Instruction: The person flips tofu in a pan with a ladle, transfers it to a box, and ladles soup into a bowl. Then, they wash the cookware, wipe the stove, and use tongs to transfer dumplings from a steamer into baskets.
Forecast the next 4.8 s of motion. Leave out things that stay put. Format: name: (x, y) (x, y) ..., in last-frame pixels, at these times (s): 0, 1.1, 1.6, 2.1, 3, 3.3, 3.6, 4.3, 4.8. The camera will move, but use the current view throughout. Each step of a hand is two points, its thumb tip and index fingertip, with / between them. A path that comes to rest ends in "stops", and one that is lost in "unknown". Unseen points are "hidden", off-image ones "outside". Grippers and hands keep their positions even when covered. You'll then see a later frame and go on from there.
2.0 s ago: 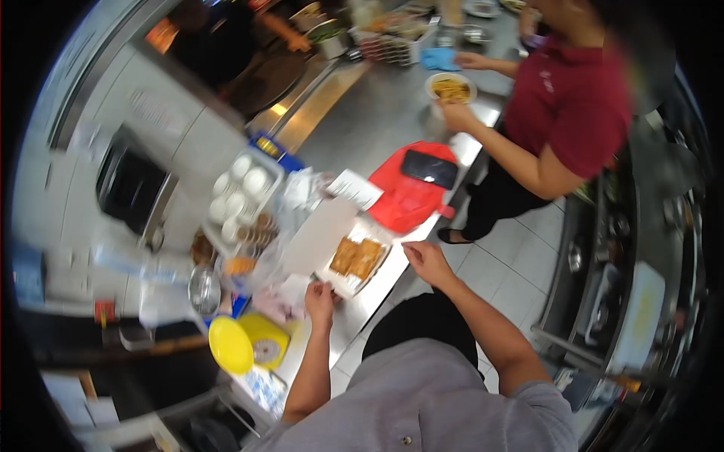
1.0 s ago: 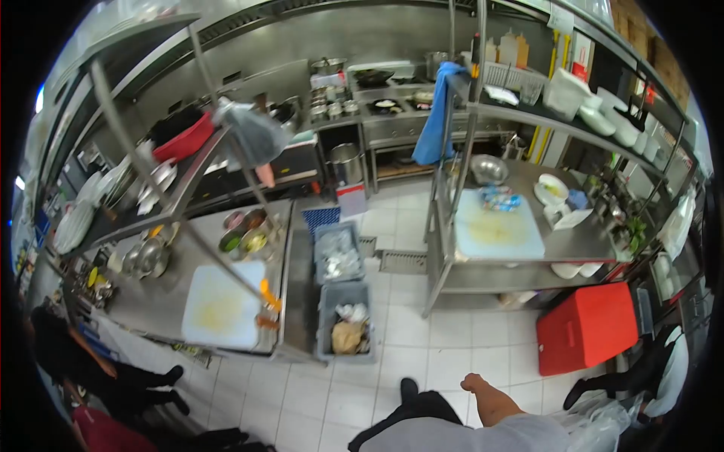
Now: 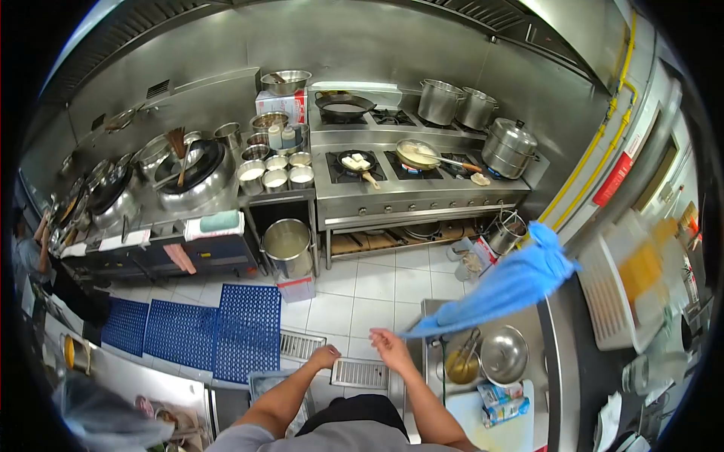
steel pan with black handle: (419, 155) (419, 155) (419, 155) (419, 155) (419, 155) (417, 156) (417, 156) (428, 169) (489, 248)
long steel ladle with wooden grip: (445, 160) (430, 142) (438, 141) (452, 144) (453, 142) (451, 140) (456, 133) (488, 148) (547, 192)
left hand: (341, 355)/(335, 357) (388, 170)/(386, 176) (424, 216)/(423, 221) (410, 212)/(411, 211) (438, 193)/(442, 197) (450, 167)/(449, 173) (452, 169)/(450, 173) (483, 177)/(479, 181) (537, 217)/(536, 222)
right hand: (374, 337)/(371, 331) (455, 166)/(458, 169) (458, 166)/(459, 165) (473, 168)/(472, 169) (474, 166)/(473, 168) (472, 168)/(470, 170) (470, 168)/(469, 168) (478, 176)/(476, 175) (501, 201)/(499, 201)

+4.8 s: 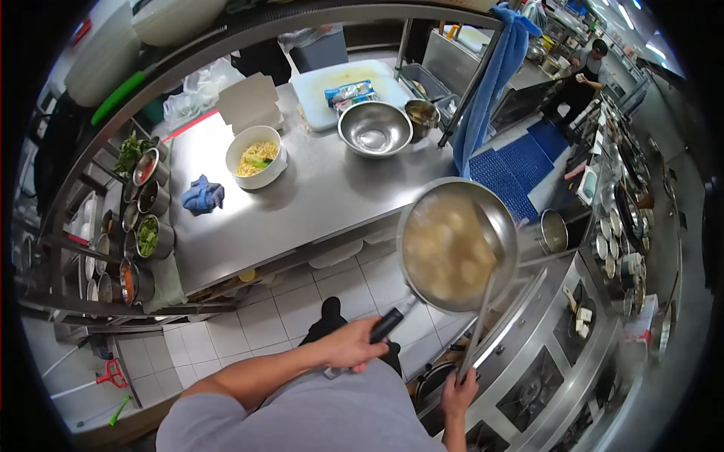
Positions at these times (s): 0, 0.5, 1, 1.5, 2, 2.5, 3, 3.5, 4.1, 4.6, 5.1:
steel pan with black handle: (457, 245) (264, 185) (200, 190) (192, 202) (191, 186) (183, 181) (182, 172) (193, 156) (196, 153) (197, 149) (202, 143)
long steel ladle with wooden grip: (483, 311) (326, 197) (251, 183) (221, 172) (240, 129) (277, 125) (291, 150) (284, 140) (292, 140) (290, 142) (297, 143)
left hand: (389, 349)/(384, 342) (258, 297)/(251, 296) (242, 258)/(236, 263) (253, 238)/(250, 246) (248, 226)/(247, 233) (232, 228)/(230, 234) (228, 227)/(224, 233) (233, 207)/(229, 213) (234, 201)/(231, 207) stops
right hand: (456, 372)/(460, 369) (370, 262)/(372, 248) (313, 208)/(311, 213) (282, 168)/(282, 185) (298, 121)/(294, 133) (314, 136)/(312, 143) (327, 178)/(328, 172) (319, 170)/(319, 163) (323, 167)/(323, 163) (326, 173)/(323, 166) (332, 176)/(328, 168)

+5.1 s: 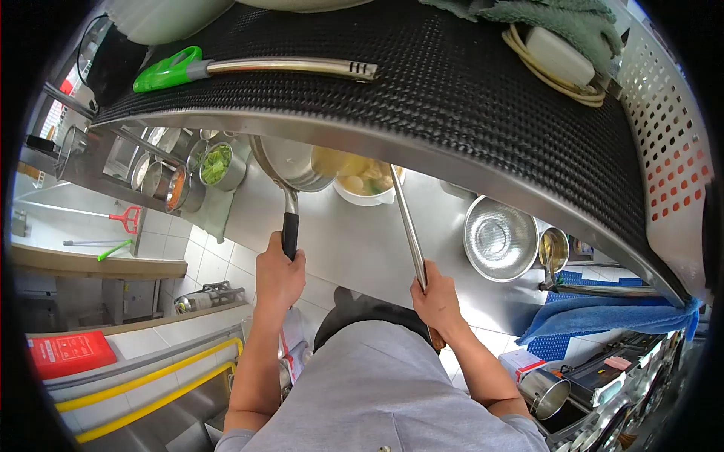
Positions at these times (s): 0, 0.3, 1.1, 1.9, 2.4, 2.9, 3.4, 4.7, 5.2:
steel pan with black handle: (296, 163) (310, 163) (263, 144) outside outside outside hidden hidden hidden
long steel ladle with wooden grip: (409, 229) (413, 234) (357, 220) outside outside outside hidden hidden hidden
white noodle bowl: (368, 179) (368, 179) (368, 179) (368, 179) (368, 179) (368, 179) (368, 179) hidden (385, 233)
left hand: (300, 251)/(291, 247) (301, 254)/(290, 248) (272, 238)/(269, 233) (350, 448)/(355, 442) outside outside (466, 383)/(459, 375) (338, 149)/(341, 153) (349, 194)/(347, 195)
right hand: (419, 282)/(422, 268) (419, 287)/(424, 271) (353, 286)/(365, 284) outside outside outside outside (407, 181)/(408, 187) (435, 231)/(424, 237)

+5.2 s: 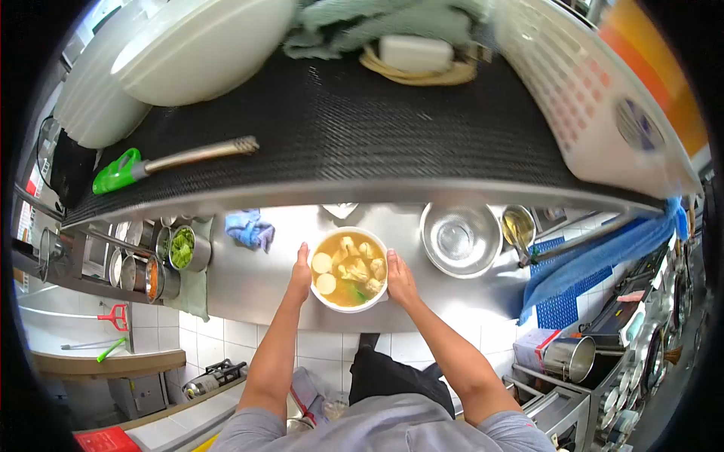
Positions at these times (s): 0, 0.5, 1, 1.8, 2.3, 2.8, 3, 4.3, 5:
white noodle bowl: (350, 269) (435, 335) (442, 331) (494, 358) (595, 356) (626, 284) (625, 244) (533, 59) (529, 36)
left hand: (306, 244)/(305, 245) (376, 296)/(386, 300) (392, 289)/(402, 294) (435, 318)/(432, 310) (559, 320)/(545, 320) (598, 262)/(587, 269) (598, 225)/(588, 234) (505, 60)/(502, 71) (509, 39)/(506, 48)
right hand: (394, 252)/(388, 261) (458, 316)/(443, 323) (467, 323)/(451, 328) (510, 345)/(492, 346) (590, 351)/(574, 354) (620, 298)/(604, 301) (623, 257)/(608, 262) (539, 74)/(534, 86) (539, 54)/(533, 61)

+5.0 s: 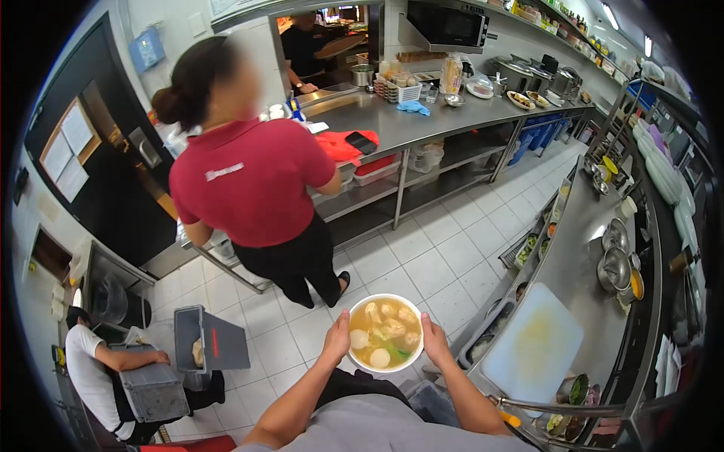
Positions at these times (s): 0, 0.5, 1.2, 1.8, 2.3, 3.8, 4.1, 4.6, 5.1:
white noodle bowl: (385, 333) (431, 240) (420, 143) (401, 125) (385, 118) hidden hidden hidden hidden
left hand: (343, 312)/(348, 317) (401, 209)/(403, 224) (396, 131)/(398, 144) (380, 122)/(383, 132) (372, 121)/(371, 127) unknown
right hand: (425, 315)/(416, 326) (467, 232)/(455, 248) (439, 130)/(435, 145) (406, 108)/(408, 122) (384, 102)/(386, 112) unknown

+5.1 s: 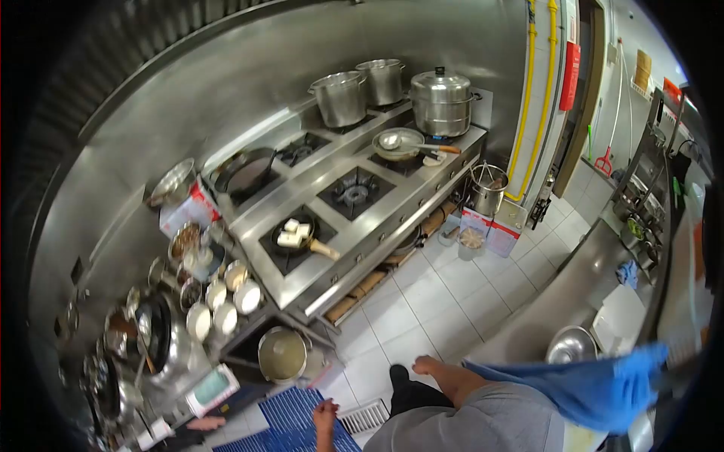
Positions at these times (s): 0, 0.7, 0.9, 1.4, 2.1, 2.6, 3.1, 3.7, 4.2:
steel pan with black handle: (398, 145) (398, 145) (402, 139) (445, 150) (591, 164) (632, 132) (645, 157) (644, 180) (649, 187)
long steel ladle with wooden grip: (419, 146) (419, 146) (424, 147) (467, 168) (591, 177) (628, 147) (644, 159) (642, 186) (638, 200)
left hand: (330, 401)/(334, 401) (423, 170)/(429, 180) (425, 148)/(434, 151) (458, 174)/(452, 174) (577, 169)/(575, 169) (624, 139)/(621, 144) (645, 158)/(640, 166) (643, 184)/(636, 187) (647, 180)/(644, 181)
right hand: (411, 365)/(419, 367) (456, 153)/(458, 150) (450, 151)/(452, 148) (509, 183)/(507, 190) (593, 173)/(593, 179) (623, 143)/(621, 144) (642, 157)/(639, 158) (641, 178)/(639, 178) (634, 183)/(633, 188)

